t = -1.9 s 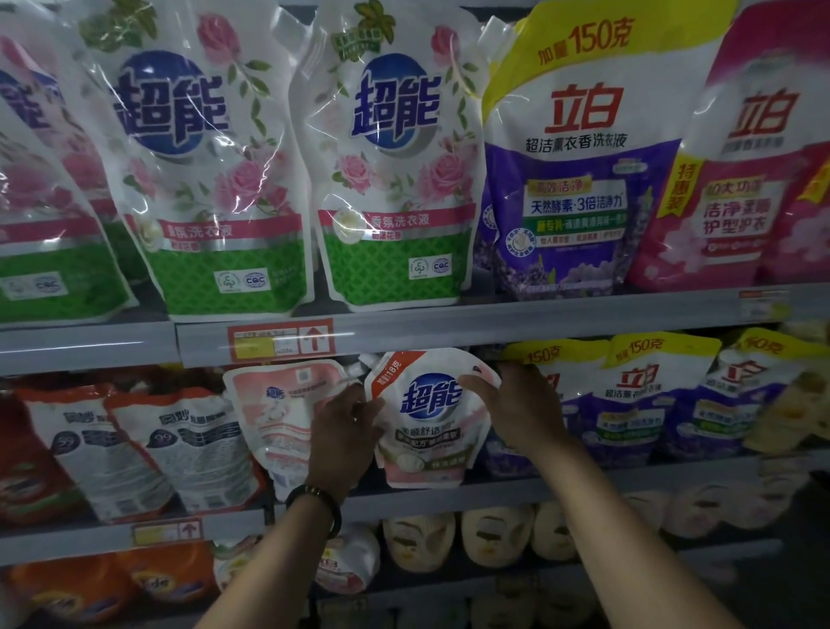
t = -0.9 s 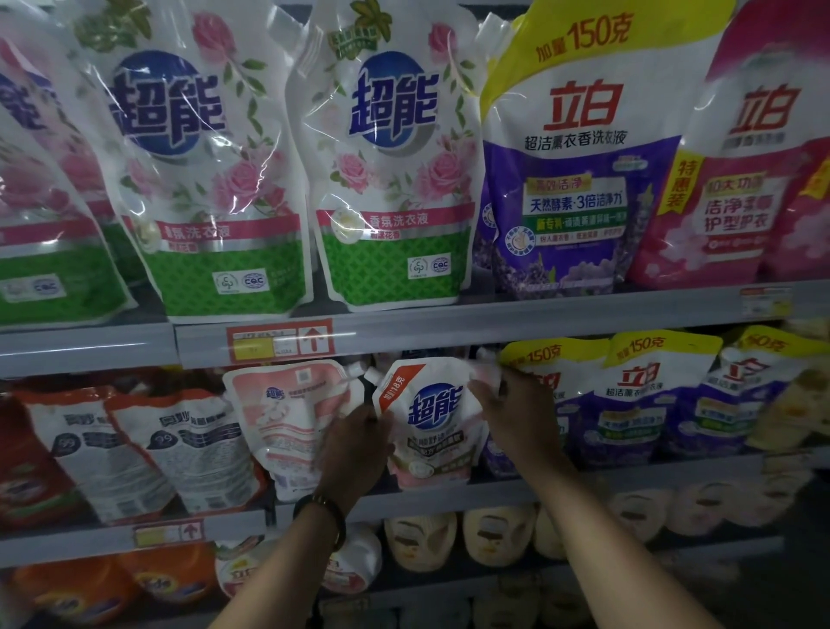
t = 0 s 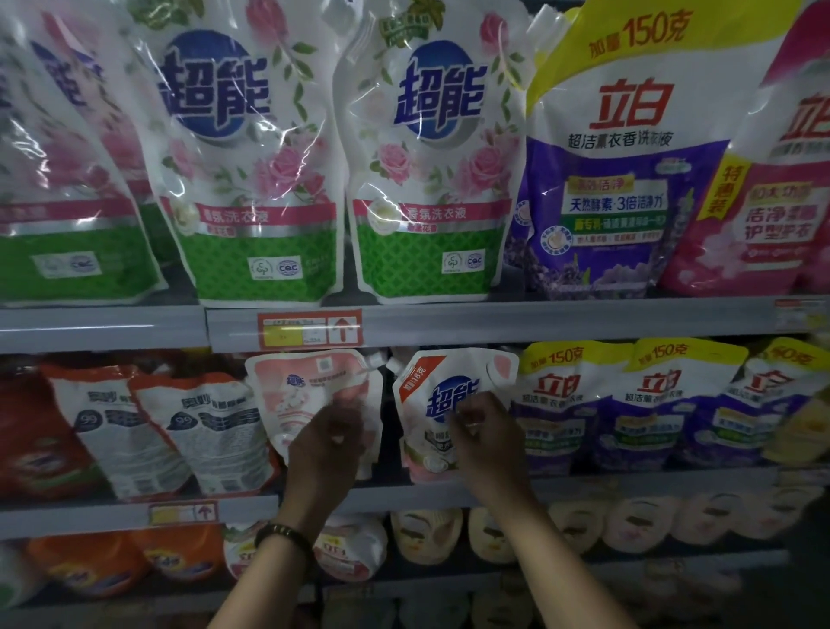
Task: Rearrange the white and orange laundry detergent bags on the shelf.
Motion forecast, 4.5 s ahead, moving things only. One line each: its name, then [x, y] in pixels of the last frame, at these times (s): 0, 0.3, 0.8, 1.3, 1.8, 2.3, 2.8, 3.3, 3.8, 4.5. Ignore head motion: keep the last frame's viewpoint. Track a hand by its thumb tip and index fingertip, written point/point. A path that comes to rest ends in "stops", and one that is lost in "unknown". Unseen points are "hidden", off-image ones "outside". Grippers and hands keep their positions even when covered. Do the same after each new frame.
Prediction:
small white and pink detergent pouch: [311, 399] [311, 399] [291, 415] [282, 419] [290, 421] [269, 421] [236, 421] [249, 408] [269, 453] [309, 435]
left hand: [359, 420]/[359, 418] [306, 418]/[286, 411] [287, 420]/[263, 394] [269, 413]/[284, 426] [262, 403]/[280, 400] [252, 399]/[273, 385] [266, 438]/[264, 438] [300, 453]/[301, 443] [284, 463]/[299, 438] [284, 423]/[287, 423]
right hand: [449, 413]/[456, 411] [400, 415]/[405, 411] [350, 439]/[352, 437] [307, 437]/[324, 408] [307, 442]/[319, 407] [288, 438]/[303, 401] [208, 437]/[275, 405] [259, 414]/[269, 417] [325, 410]/[317, 420] [359, 386]/[352, 390]

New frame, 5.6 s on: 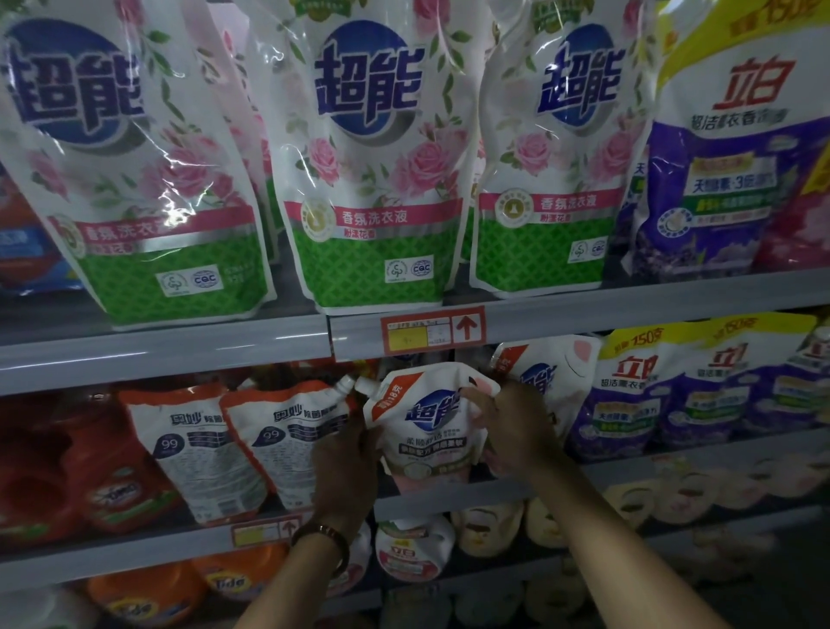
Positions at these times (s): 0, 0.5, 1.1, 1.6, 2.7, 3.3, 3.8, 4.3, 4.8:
small white and pink detergent pouch: [432, 427] [431, 419] [415, 411] stops
small orange OMO pouch with white back: [285, 438] [285, 438] [285, 438] [285, 438] [285, 445] [280, 453] [284, 455] [268, 446] [282, 436]
left hand: [375, 432]/[373, 411] [381, 431]/[378, 424] [354, 453]/[358, 441] [291, 460]/[291, 448] [274, 455]/[245, 431] [261, 443]/[259, 439] [262, 448]/[267, 450] [252, 472]/[266, 455] [293, 501]/[303, 507]
right hand: [473, 395]/[464, 393] [476, 376]/[480, 379] [470, 408]/[475, 407] [371, 454]/[376, 449] [293, 479]/[302, 443] [278, 481]/[301, 433] [238, 493]/[320, 430] [216, 479]/[264, 440] [282, 457]/[284, 464]

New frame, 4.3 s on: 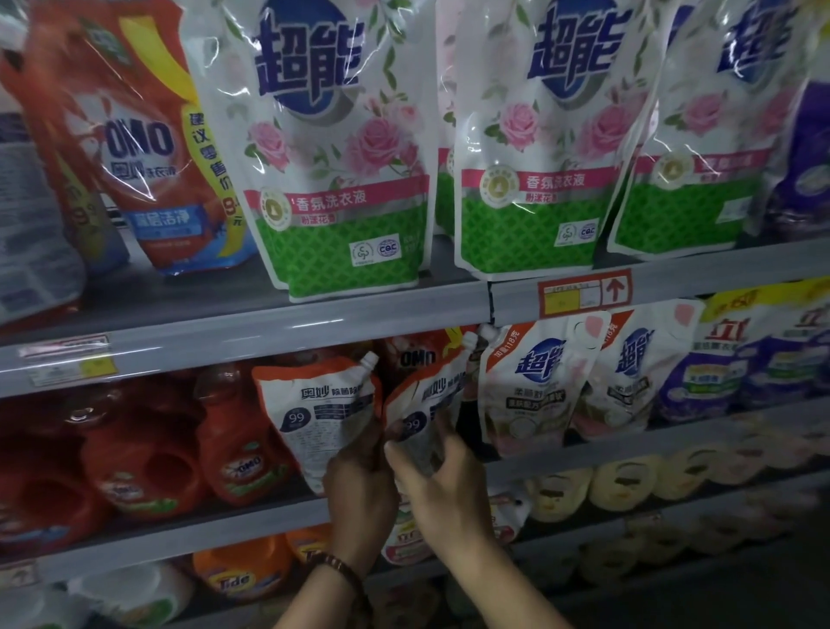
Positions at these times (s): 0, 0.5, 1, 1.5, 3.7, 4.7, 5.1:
small orange OMO pouch with white back: [425, 410] [445, 399] [453, 447] [446, 428] [441, 409] [429, 409] [429, 409]
left hand: [387, 440]/[404, 422] [454, 460]/[459, 466] [423, 444]/[426, 423] [389, 408]/[392, 412] [396, 402]/[403, 407] [374, 429]/[374, 416] [312, 441]/[300, 428]
right hand: [387, 441]/[409, 406] [432, 421]/[431, 428] [489, 386]/[467, 375] [483, 360]/[461, 360] [493, 371]/[488, 380] [437, 409]/[435, 409] [364, 440]/[360, 442]

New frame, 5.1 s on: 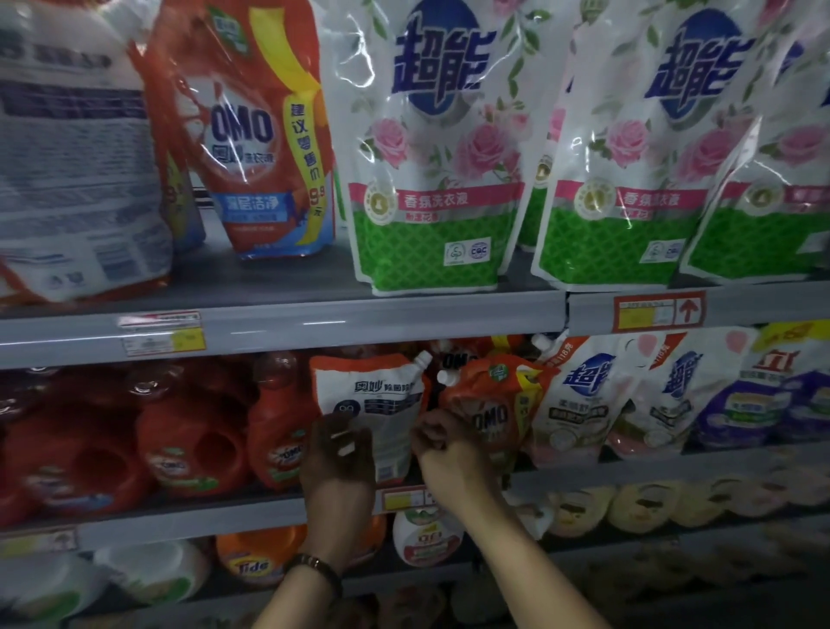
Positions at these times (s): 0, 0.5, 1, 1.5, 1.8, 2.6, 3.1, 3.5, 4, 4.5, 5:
small orange OMO pouch with white back: [372, 409] [361, 416] [369, 418] [373, 423] [366, 420] [351, 400] [352, 403] [361, 432] [357, 435] [359, 425] [365, 434]
left hand: [365, 433]/[355, 419] [361, 437]/[329, 407] [361, 433]/[338, 410] [330, 425]/[332, 431] [342, 424]/[351, 416] [343, 427]/[336, 416] [386, 454]/[393, 468] [362, 446]/[355, 416] [354, 417]/[349, 406] [339, 413]/[338, 420] [349, 422]/[350, 428]
right hand: [416, 437]/[415, 439] [382, 436]/[389, 423] [381, 453]/[383, 419] [367, 455]/[392, 405] [359, 451]/[372, 414] [311, 434]/[349, 391] [379, 421]/[366, 450] [430, 428]/[420, 443] [422, 384]/[417, 385] [422, 392]/[414, 380] [422, 387]/[425, 370]

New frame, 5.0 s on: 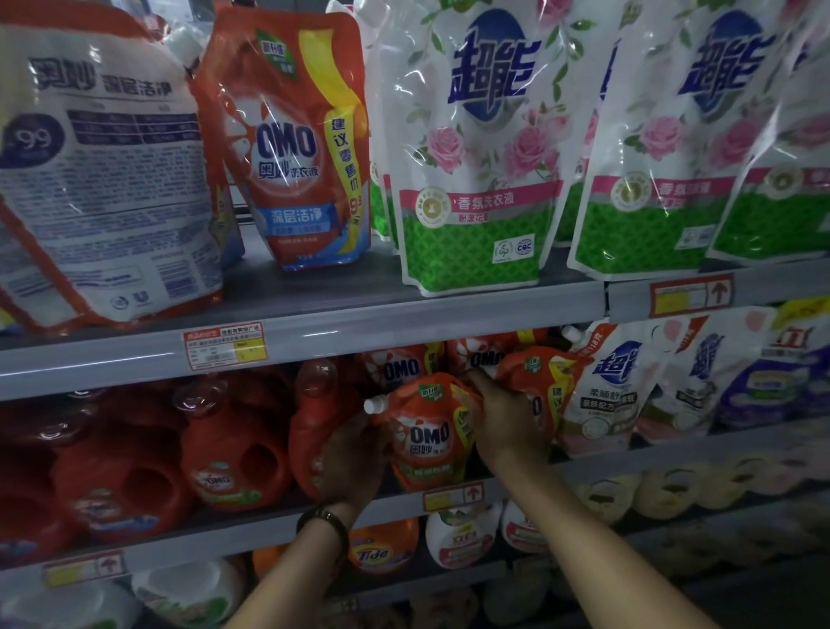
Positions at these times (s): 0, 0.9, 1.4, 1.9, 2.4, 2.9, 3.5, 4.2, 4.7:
small orange OMO pouch with white back: [429, 431] [425, 427] [378, 399] stops
large orange OMO pouch: [289, 141] [289, 141] [289, 141] [289, 141] [289, 141] [268, 128] [240, 94] outside outside
large orange OMO pouch with white back: [113, 166] [113, 166] [113, 166] [113, 166] [113, 166] [113, 166] [113, 166] [113, 166] [115, 183]
left hand: [389, 425]/[391, 431] [381, 403]/[392, 407] [366, 420]/[376, 428] [361, 372]/[368, 395] [253, 232]/[259, 216] [269, 176]/[241, 141] [261, 133]/[259, 146] [168, 149]/[185, 126] outside
right hand: [462, 385]/[461, 369] [486, 373]/[490, 372] [466, 393]/[460, 383] [382, 342]/[380, 352] [331, 242]/[336, 225] [283, 188]/[307, 154] [280, 197]/[310, 161] [208, 162]/[236, 133] [113, 162]/[141, 123]

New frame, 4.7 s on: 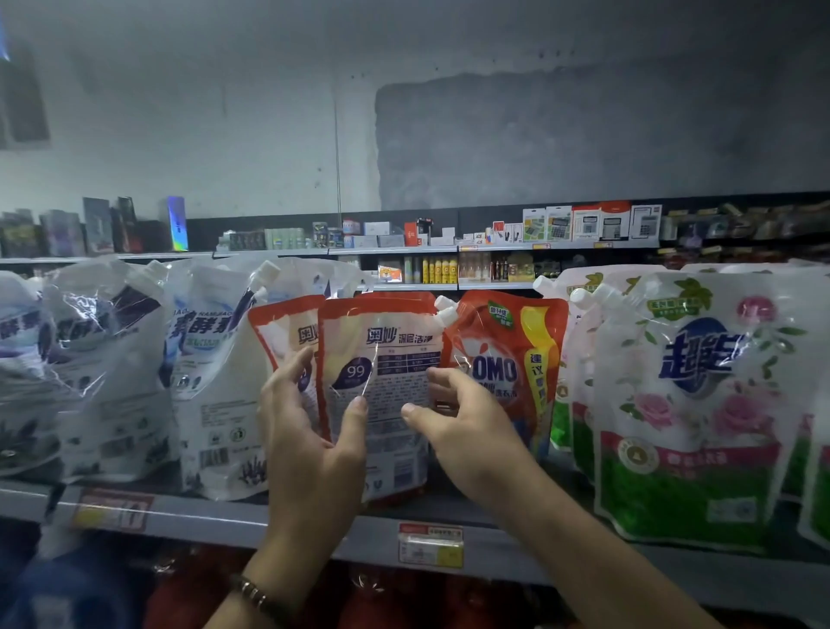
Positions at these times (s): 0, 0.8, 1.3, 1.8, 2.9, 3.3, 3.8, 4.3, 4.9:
large orange OMO pouch with white back: [383, 396] [388, 398] [403, 388] [448, 379] [482, 401] [501, 408] [519, 407] [522, 408] [506, 405]
left hand: [358, 390]/[315, 343] [367, 402]/[368, 389] [377, 417]/[389, 407] [498, 415]/[453, 375] [485, 455]/[472, 411] [498, 463]/[486, 420] [519, 465]/[506, 418] [523, 463]/[507, 417] [412, 462]/[407, 423]
right hand: [409, 401]/[421, 369] [387, 422]/[402, 379] [366, 407]/[393, 374] [450, 365]/[439, 388] [536, 350]/[528, 379] [579, 377]/[557, 367] [598, 459]/[581, 438] [573, 464]/[566, 446] [432, 456]/[431, 434]

